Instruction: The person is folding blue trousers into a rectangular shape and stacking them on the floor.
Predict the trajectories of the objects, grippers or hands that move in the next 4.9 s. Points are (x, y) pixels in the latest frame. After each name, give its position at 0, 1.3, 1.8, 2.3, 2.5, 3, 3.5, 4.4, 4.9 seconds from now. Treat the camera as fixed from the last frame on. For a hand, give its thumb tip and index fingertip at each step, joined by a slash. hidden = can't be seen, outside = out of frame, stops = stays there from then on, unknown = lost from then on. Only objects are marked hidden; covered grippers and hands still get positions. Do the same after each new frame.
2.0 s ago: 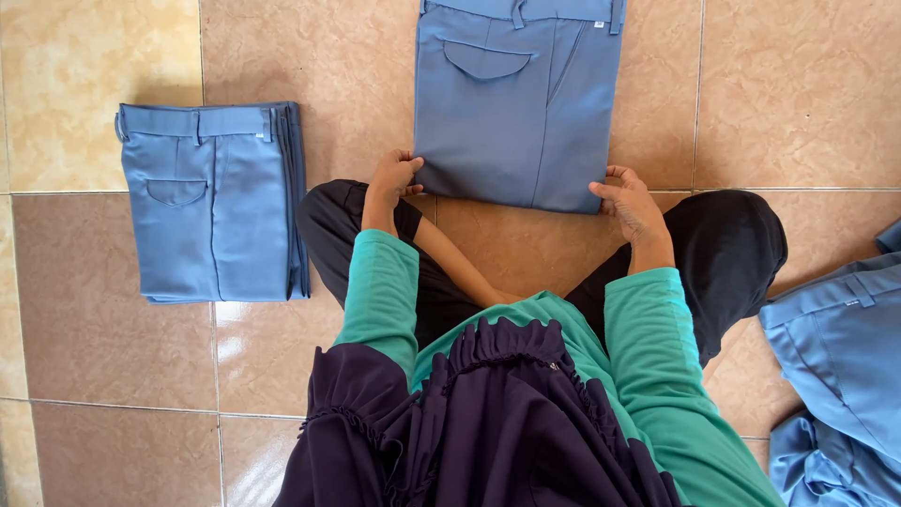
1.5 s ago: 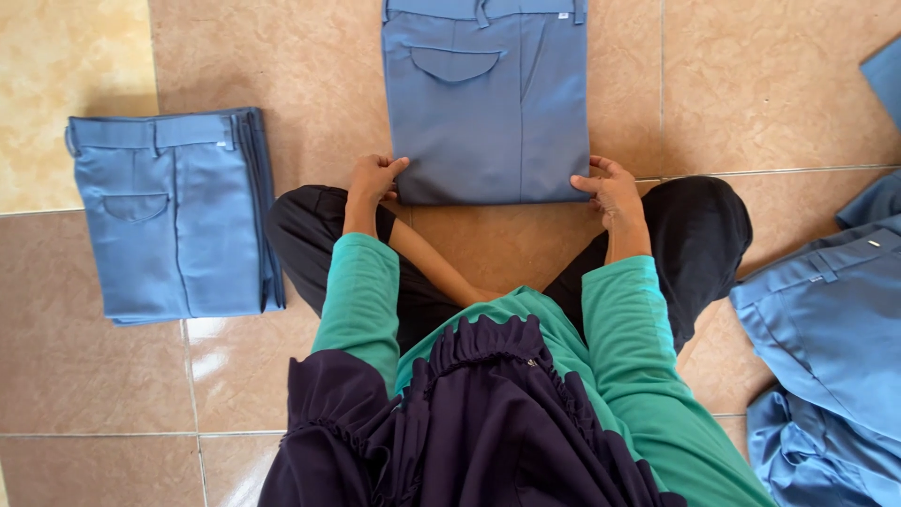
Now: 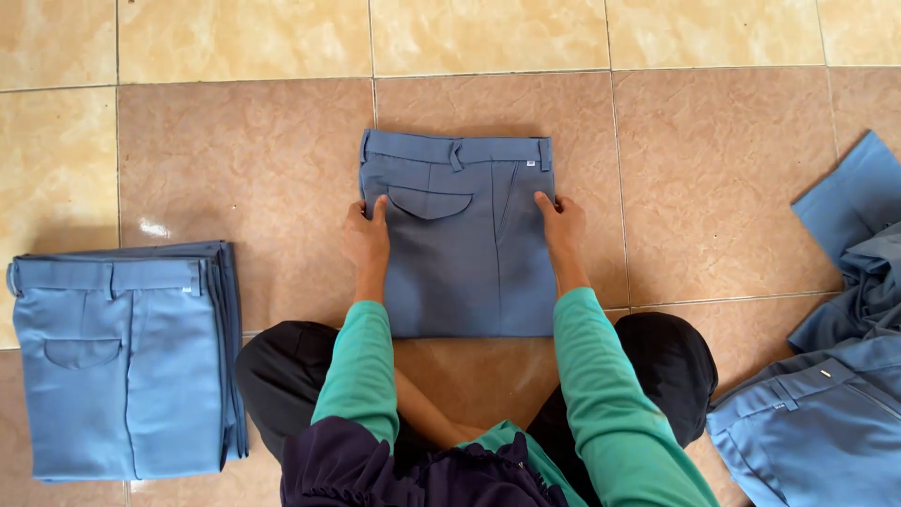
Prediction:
blue trousers: (462, 235) (459, 232) (353, 279) outside (61, 393) (85, 379) (57, 345) (169, 498) (169, 498)
left hand: (382, 198)/(368, 205) (408, 231)/(378, 235) (341, 214)/(326, 213) outside (42, 364)/outside (97, 272)/(106, 243) (80, 228)/(81, 226) (156, 227)/(139, 230) (610, 322)/(620, 308)
right hand: (534, 193)/(545, 203) (523, 213)/(544, 202) (476, 209)/(485, 187) (192, 313)/(202, 295) (216, 323)/(235, 305) (202, 286)/(242, 265) (224, 286)/(242, 268) (343, 290)/(336, 273) (815, 472)/(825, 462)

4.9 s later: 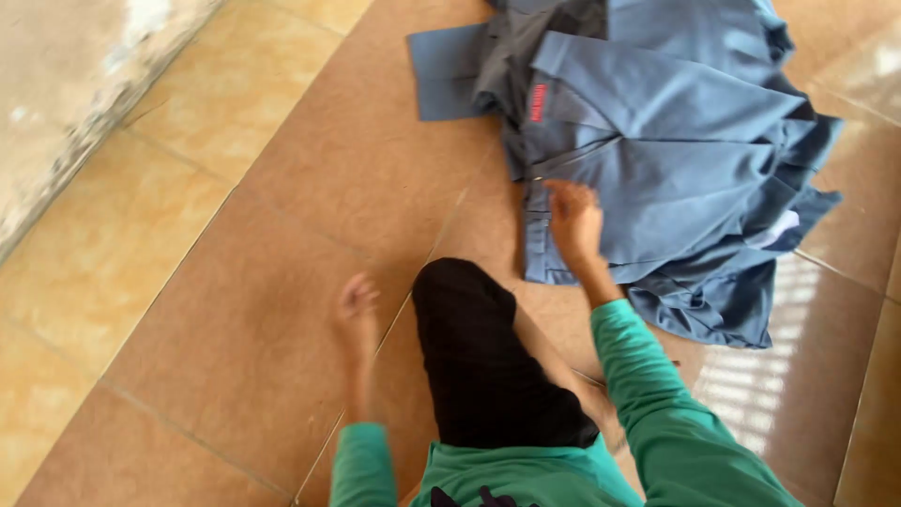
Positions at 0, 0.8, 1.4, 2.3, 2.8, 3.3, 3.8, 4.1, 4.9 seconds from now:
blue trousers: (669, 162) (671, 137) (649, 100) (475, 195) (364, 240) (323, 264) (320, 278) (273, 332) (209, 397)
left hand: (365, 291)/(357, 276) (527, 226)/(509, 214) (477, 140)/(476, 143) (293, 273)/(268, 282) (237, 398)/(210, 390) (181, 399)/(208, 402) (158, 403)/(132, 418) outside (293, 429)/(284, 421)
right hand: (553, 197)/(543, 187) (594, 79)/(607, 83) (604, 16)/(619, 8) (393, 311)/(363, 285) (355, 307)/(344, 303) (367, 306)/(346, 304) (366, 322)/(329, 311) (329, 400)/(296, 398) (418, 252)/(381, 245)

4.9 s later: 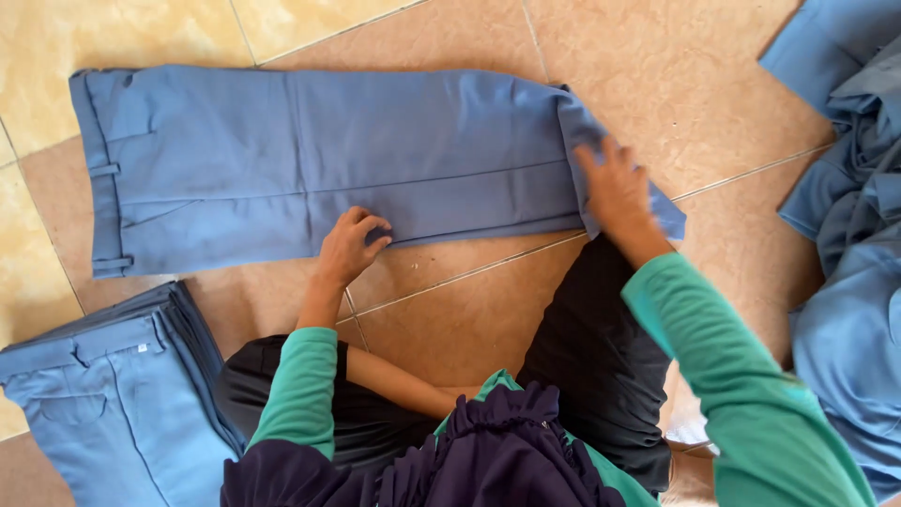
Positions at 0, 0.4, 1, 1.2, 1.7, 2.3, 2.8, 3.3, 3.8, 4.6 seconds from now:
blue trousers: (366, 162) (366, 150) (400, 144) (432, 142) (433, 149) (421, 150) (412, 146) (416, 148) (443, 146) (343, 150)
left hand: (387, 242)/(384, 229) (408, 228)/(412, 208) (513, 195)/(527, 181) (520, 198)/(533, 181) (522, 203)/(528, 197) (515, 204)/(520, 202) (513, 207)/(516, 201) (516, 218)/(521, 203) (507, 223)/(512, 197) (347, 133)/(390, 130)
right hand: (602, 186)/(580, 152) (580, 185)/(602, 173) (662, 115)/(657, 107) (730, 81)/(741, 74) (671, 160)/(700, 151) (671, 178)/(686, 164) (645, 145)/(667, 141) (665, 144)/(681, 141) (742, 111)/(734, 95) (422, 125)/(433, 68)

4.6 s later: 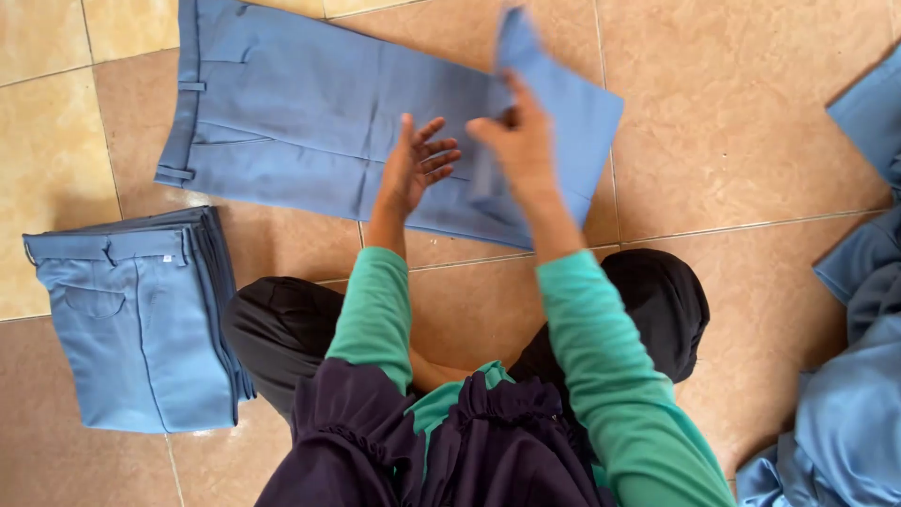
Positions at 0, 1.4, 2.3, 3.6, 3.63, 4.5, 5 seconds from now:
blue trousers: (394, 134) (490, 157) (450, 153) (464, 199) (459, 202) (464, 167) (470, 153)
left hand: (401, 118)/(443, 123) (485, 185)/(500, 171) (371, 158)/(367, 160) (386, 239)/(377, 215) (383, 241)/(373, 219) (380, 218)/(362, 206) (394, 225)/(387, 224)
right hand: (476, 128)/(502, 74) (691, 156)/(702, 115) (468, 159)/(475, 134) (466, 299)/(461, 243) (479, 295)/(469, 241) (545, 243)/(563, 221) (566, 218)/(572, 210)

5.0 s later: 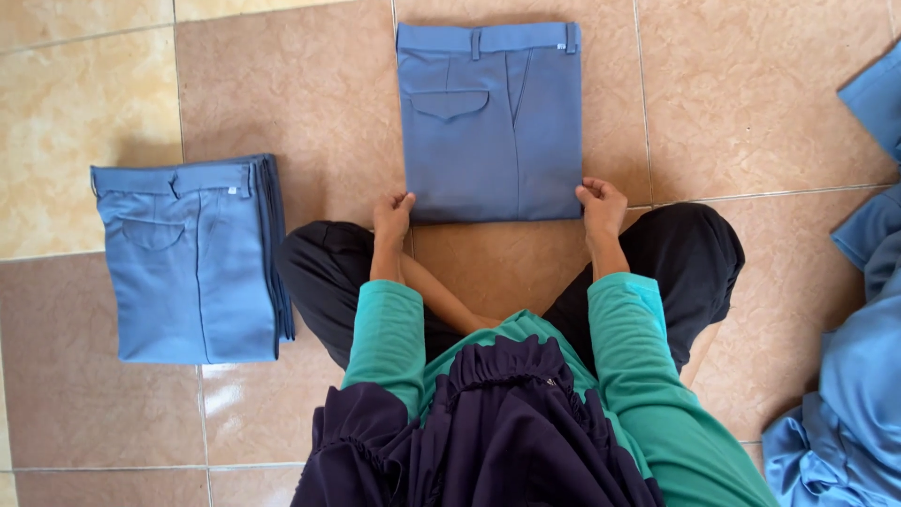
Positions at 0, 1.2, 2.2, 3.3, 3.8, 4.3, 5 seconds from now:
blue trousers: (491, 124) (493, 140) (497, 109) (503, 132) (218, 123) (178, 239) (250, 162)
left hand: (412, 191)/(405, 191) (410, 157)/(393, 146) (463, 103)/(449, 73) (443, 126)/(432, 131) (114, 108)/(91, 122) (207, 171)/(166, 146) (256, 143)/(230, 128)
right hand: (577, 188)/(583, 181) (576, 145)/(581, 147) (534, 80)/(559, 48) (556, 113)/(568, 107) (312, 120)/(326, 96) (273, 231)/(272, 222) (468, 171)/(465, 159)

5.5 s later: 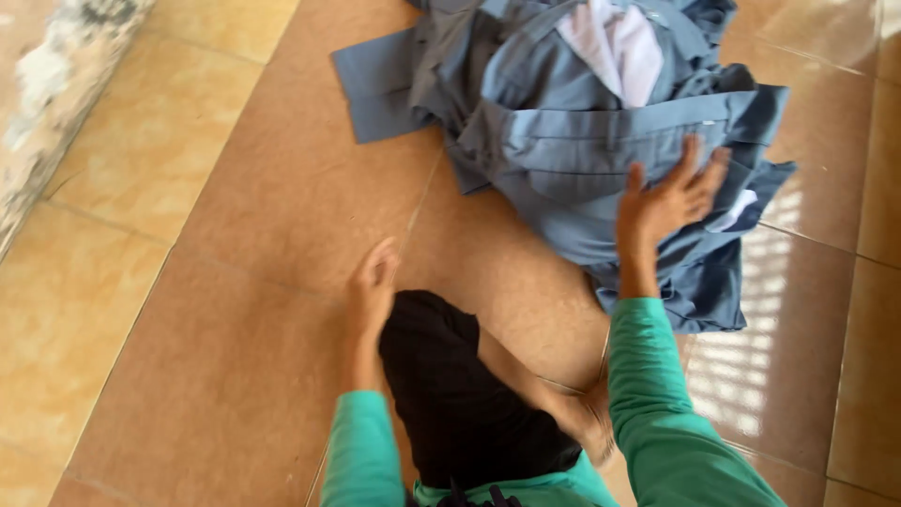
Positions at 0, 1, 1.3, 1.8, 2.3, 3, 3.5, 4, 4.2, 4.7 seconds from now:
blue trousers: (605, 134) (605, 134) (601, 79) (564, 96) (522, 133) (449, 172) (417, 207) (303, 303) (272, 337) (259, 371)
left hand: (394, 261)/(392, 239) (471, 155)/(443, 144) (473, 129)/(434, 132) (417, 201)/(413, 194) (353, 281)/(352, 288) (228, 311)/(237, 296) (231, 353)/(219, 367) outside (225, 478)/(277, 455) outside
right hand: (629, 167)/(692, 135) (601, 127)/(603, 116) (541, 93)/(578, 78) (481, 126)/(466, 102) (356, 191)/(372, 154) (303, 228)/(263, 205) (334, 340)/(300, 335) (275, 403)/(265, 407) (255, 424)/(253, 427) (339, 376)/(303, 371)

